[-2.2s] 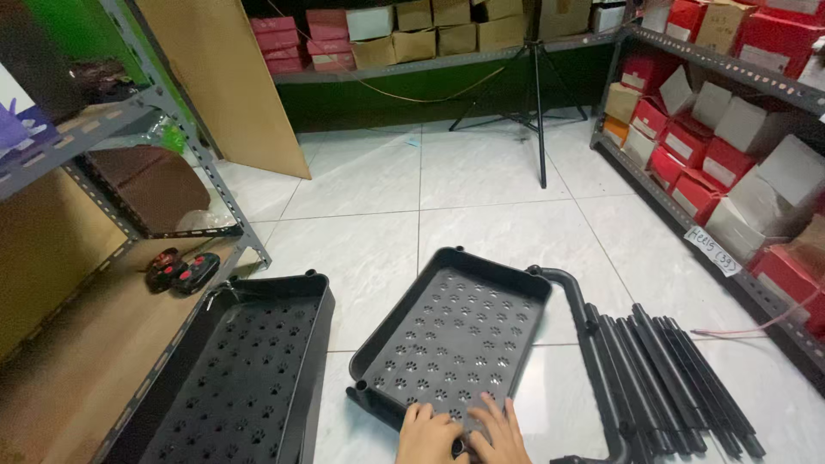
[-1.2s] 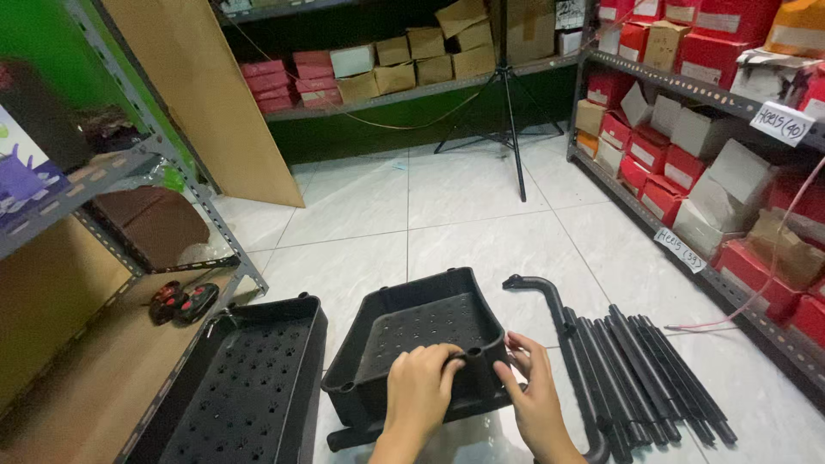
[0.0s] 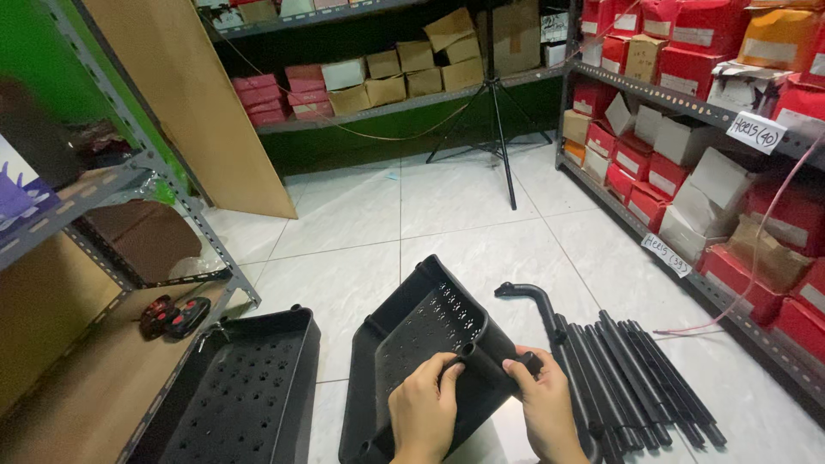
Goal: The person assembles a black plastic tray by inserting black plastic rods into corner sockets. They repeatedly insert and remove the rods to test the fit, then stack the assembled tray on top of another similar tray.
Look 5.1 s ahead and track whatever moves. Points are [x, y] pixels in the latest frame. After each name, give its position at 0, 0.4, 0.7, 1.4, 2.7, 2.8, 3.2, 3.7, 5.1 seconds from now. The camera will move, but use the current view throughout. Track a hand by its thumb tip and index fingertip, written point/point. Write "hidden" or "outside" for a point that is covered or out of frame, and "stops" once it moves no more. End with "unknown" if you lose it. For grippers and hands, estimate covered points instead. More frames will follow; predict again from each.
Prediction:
black paw-print plastic tray: [423, 354] [417, 354] [417, 352] [438, 346] [441, 336] [442, 335] [447, 337] [440, 328] [434, 339]
black plastic crossbar rod with pegs: [496, 389] [473, 416] [473, 409] [477, 402] [501, 388] [500, 386] [502, 384] [495, 380] [467, 405]
left hand: [456, 364]/[455, 357] [453, 359]/[451, 357] [447, 354]/[447, 352] [420, 382]/[419, 362] [441, 372]/[440, 361] [439, 371]/[438, 360] [441, 362]/[439, 353] [414, 344]/[415, 337] [447, 348]/[437, 343]
right hand: [508, 363]/[510, 350] [511, 365]/[511, 349] [507, 365]/[503, 347] [513, 358]/[515, 352] [461, 404]/[494, 378] [461, 401]/[494, 374] [435, 420]/[482, 375] [433, 432]/[485, 374] [486, 383]/[490, 366]

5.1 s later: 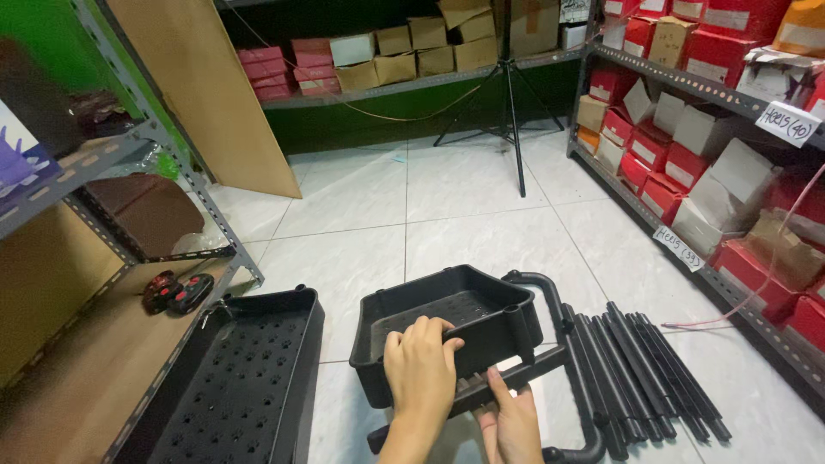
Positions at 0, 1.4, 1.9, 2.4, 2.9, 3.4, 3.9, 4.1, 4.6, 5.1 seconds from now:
black paw-print plastic tray: [445, 329] [436, 331] [441, 340] [441, 331] [441, 331] [441, 331] [441, 348] [443, 351] [417, 334] [331, 324]
black plastic crossbar rod with pegs: [474, 396] [534, 387] [598, 353] [611, 354] [598, 349] [586, 342] stops
left hand: [459, 338]/[448, 332] [458, 370]/[451, 365] [484, 422]/[488, 404] [631, 419]/[596, 375] [609, 407]/[590, 368] [465, 378]/[461, 354] [412, 428]/[407, 373] [405, 428]/[406, 373] [359, 404]/[381, 365] [214, 409]/[243, 367]
right hand: [495, 374]/[499, 357] [531, 359]/[544, 348] [596, 323]/[594, 322] [611, 334]/[608, 320] [603, 355]/[604, 332] [548, 358]/[550, 339] [535, 381]/[535, 353] [535, 391]/[527, 357] [520, 376]/[495, 358] [442, 371]/[415, 357]

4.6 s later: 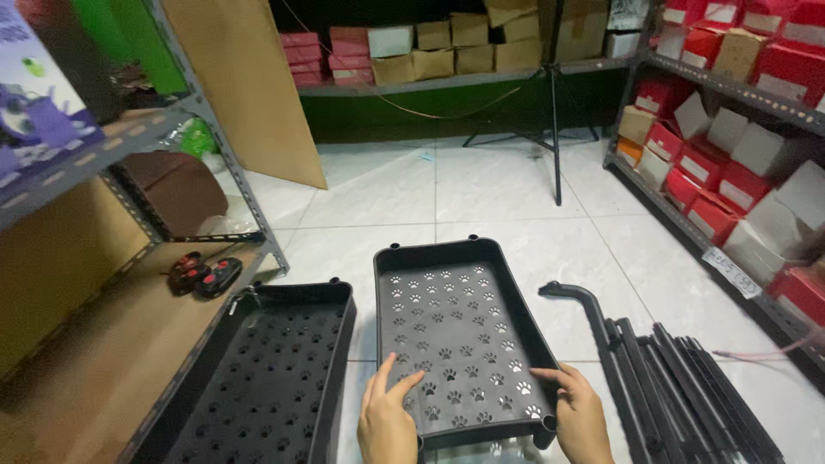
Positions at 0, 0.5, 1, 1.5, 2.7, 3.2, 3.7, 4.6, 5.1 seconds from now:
black paw-print plastic tray: [455, 342] [373, 326] [240, 347] [248, 364] [264, 361] [264, 360] [303, 338] [443, 330] [464, 336]
black paw-print tray stack: [264, 379] [264, 379] [264, 379] [264, 379] outside outside outside [423, 422] [529, 441]
left hand: [395, 411]/[419, 372] [256, 406]/[289, 365] [84, 433]/[132, 388] [154, 432]/[178, 401] outside outside outside/[350, 459] [507, 446]/[505, 444] [485, 429]/[490, 420]
right hand: [562, 396]/[536, 374] [488, 385]/[460, 367] [335, 403]/[305, 395] [312, 418]/[293, 391] [335, 455]/[337, 431] [341, 454]/[335, 449] [377, 420]/[377, 430] [514, 416]/[512, 415] [574, 377]/[558, 382]

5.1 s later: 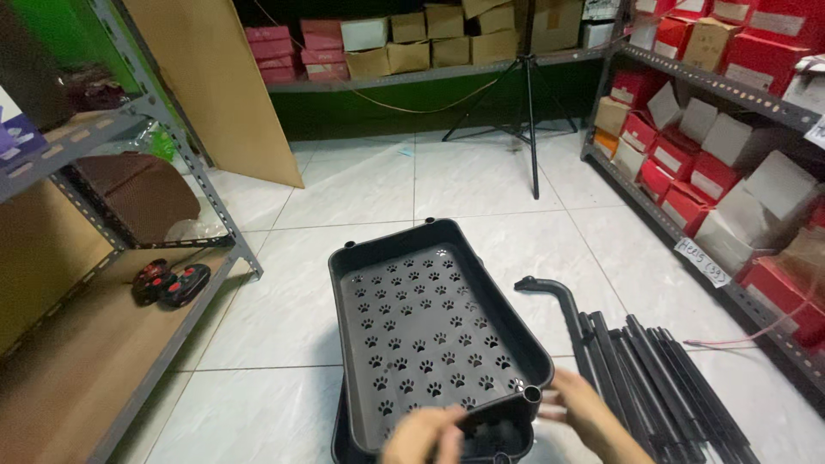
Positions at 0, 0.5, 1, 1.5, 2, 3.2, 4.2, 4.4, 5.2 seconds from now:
black paw-print plastic tray: [432, 338] [427, 340] [418, 346] [415, 335] [421, 338] [316, 352] [211, 377] [214, 357] [446, 330]
black paw-print tray stack: [477, 445] [477, 445] [477, 445] [477, 445] [428, 461] outside [266, 356] stops
left hand: [452, 431]/[457, 422] [348, 398]/[355, 355] [349, 389]/[347, 345] [398, 390]/[390, 349] [348, 399]/[337, 361] [227, 429]/[215, 393] outside/[72, 436] [67, 449]/[60, 414] [369, 391]/[347, 379]
right hand: [542, 373]/[527, 378] [530, 374]/[518, 345] [513, 394]/[518, 352] [485, 389]/[486, 326] [519, 370]/[496, 380] [404, 369]/[393, 378] [307, 413]/[312, 374] [326, 405]/[330, 359] [564, 385]/[550, 334]

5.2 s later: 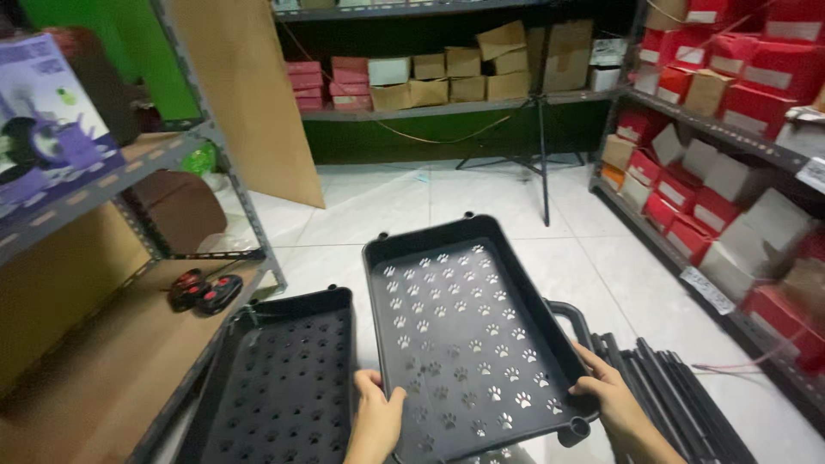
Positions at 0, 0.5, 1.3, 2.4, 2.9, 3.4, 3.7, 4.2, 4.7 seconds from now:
black paw-print plastic tray: [467, 338] [481, 362] [467, 383] [477, 364] [478, 343] [472, 344] [471, 346] [464, 343] [461, 344]
black plastic crossbar rod with pegs: [625, 371] [625, 371] [625, 371] [625, 371] [643, 389] [662, 382] [623, 381] [598, 393] [596, 393]
left hand: [397, 391]/[376, 380] [436, 422]/[417, 410] [444, 427]/[426, 424] outside/[518, 436] [539, 435]/[519, 405] [514, 428]/[494, 404] [511, 429]/[491, 405] [507, 427]/[486, 400] [481, 414]/[442, 397]
right hand: [575, 388]/[561, 343] [584, 382]/[562, 350] [561, 381]/[556, 365] [640, 426]/[630, 412] [655, 443]/[664, 434] [668, 406]/[684, 395] [634, 416]/[646, 402] [617, 423]/[620, 410] [617, 425]/[621, 409]

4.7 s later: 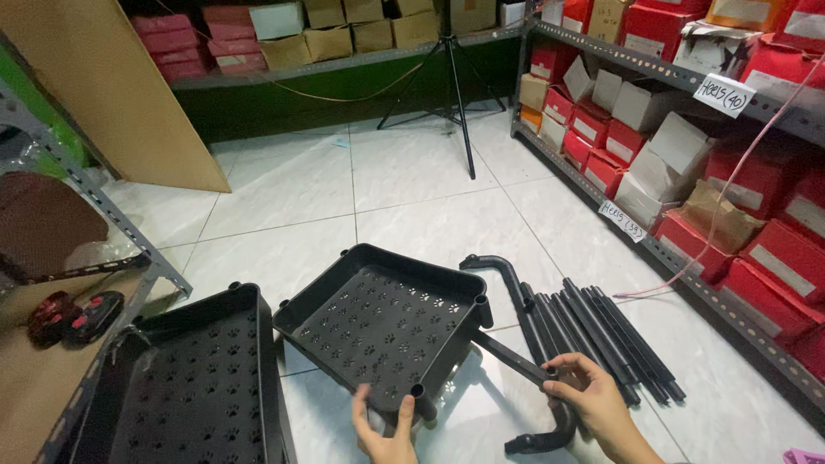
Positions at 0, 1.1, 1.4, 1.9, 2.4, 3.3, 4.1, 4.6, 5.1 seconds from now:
black plastic crossbar rod with pegs: [518, 363] [531, 387] [520, 388] [497, 379] [490, 384] [481, 381] stops
left hand: [411, 400]/[367, 390] [381, 392]/[387, 382] [392, 391]/[401, 391] [397, 396]/[409, 387] [393, 393]/[403, 384] [401, 394]/[424, 396] [401, 396]/[427, 392] [412, 403]/[428, 406] [416, 409]/[428, 412]
right hand: [545, 385]/[549, 367] [590, 360]/[579, 352] [583, 355]/[575, 353] [486, 391]/[489, 370] [475, 389]/[475, 379] [470, 383]/[466, 378] [469, 377]/[458, 382] [440, 388]/[447, 401] [436, 391]/[477, 382]

